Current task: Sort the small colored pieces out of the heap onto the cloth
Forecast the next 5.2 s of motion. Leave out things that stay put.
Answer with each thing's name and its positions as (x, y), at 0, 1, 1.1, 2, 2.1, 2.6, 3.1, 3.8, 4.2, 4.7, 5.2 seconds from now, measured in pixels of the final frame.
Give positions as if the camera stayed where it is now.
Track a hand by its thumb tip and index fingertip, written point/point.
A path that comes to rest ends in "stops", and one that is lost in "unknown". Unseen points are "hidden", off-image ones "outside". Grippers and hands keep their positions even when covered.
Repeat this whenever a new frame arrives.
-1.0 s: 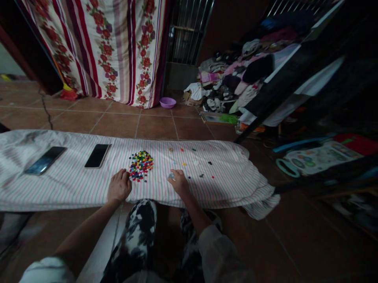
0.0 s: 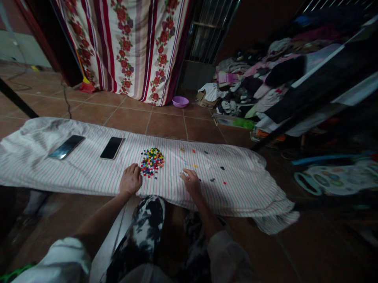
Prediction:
small gray-blue piece: hidden hidden hidden (151, 158) (152, 159) (157, 160) (168, 165) (182, 173) (181, 173) hidden hidden
right hand: (183, 174)/(182, 170) (145, 164)/(144, 163) (146, 164)/(144, 164) (151, 159)/(150, 156) (152, 159)/(151, 157) (159, 162)/(157, 159) unknown

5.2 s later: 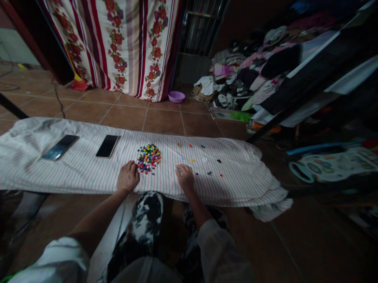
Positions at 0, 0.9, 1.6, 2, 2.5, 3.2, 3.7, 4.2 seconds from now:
right hand: (178, 170)/(175, 168) (178, 167)/(175, 164) (155, 166)/(148, 164) (147, 164)/(143, 163) (146, 170)/(144, 171) (145, 173)/(144, 170) (144, 173)/(143, 172) (151, 164)/(151, 165)

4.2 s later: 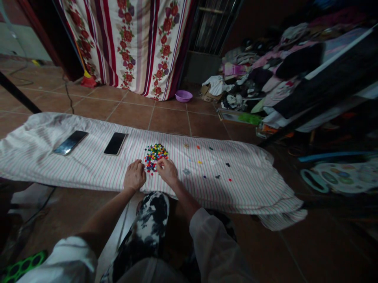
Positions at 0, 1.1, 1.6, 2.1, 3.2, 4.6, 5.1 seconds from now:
small tan piece: (157, 163) (189, 148) stops
right hand: (158, 164)/(158, 165) (190, 148)/(188, 148) (191, 148)/(189, 148) (191, 149)/(188, 147) (164, 163)/(158, 161) (167, 159)/(162, 154) (162, 155)/(160, 153)

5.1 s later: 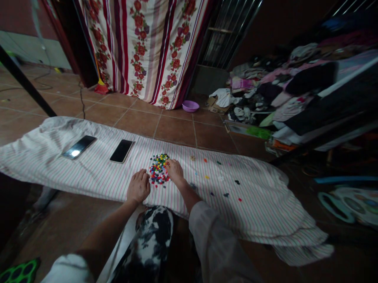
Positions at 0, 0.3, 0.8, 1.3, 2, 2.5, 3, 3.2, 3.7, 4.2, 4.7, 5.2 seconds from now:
small gray-blue piece: hidden hidden hidden (169, 161) (169, 169) (173, 176) (191, 180) (195, 184) (193, 184) hidden hidden hidden
right hand: (168, 166)/(165, 164) (169, 165)/(166, 166) (170, 163)/(166, 162) (170, 163)/(167, 161) (171, 172)/(170, 168) (175, 177)/(173, 175) (193, 181)/(190, 179) (199, 185)/(195, 183) (196, 184)/(193, 182) (201, 188)/(197, 179) (164, 185)/(161, 183) (164, 177)/(159, 175)

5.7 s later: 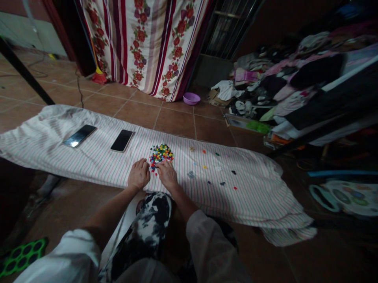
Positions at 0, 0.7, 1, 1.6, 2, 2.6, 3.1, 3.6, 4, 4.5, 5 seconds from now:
small dark gray piece: hidden hidden hidden hidden (158, 164) (169, 168) (189, 173) (223, 184) (224, 184) (224, 184) hidden
right hand: (158, 168)/(154, 166) (156, 166)/(154, 165) (158, 166)/(155, 166) (156, 168)/(154, 167) (159, 165)/(157, 164) (170, 171)/(168, 168) (191, 177)/(188, 173) (228, 187)/(225, 182) (228, 190)/(225, 183) (228, 190)/(225, 182) (213, 187)/(211, 182)

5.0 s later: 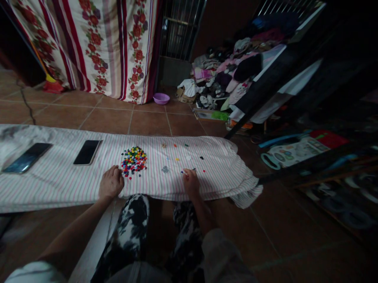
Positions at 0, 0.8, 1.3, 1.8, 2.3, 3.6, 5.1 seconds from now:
right hand: (186, 175)/(183, 171) (139, 177)/(135, 173) (138, 173)/(135, 171) (135, 176)/(131, 170) (135, 175)/(131, 172) (133, 171)/(128, 170) (198, 174)/(196, 170)

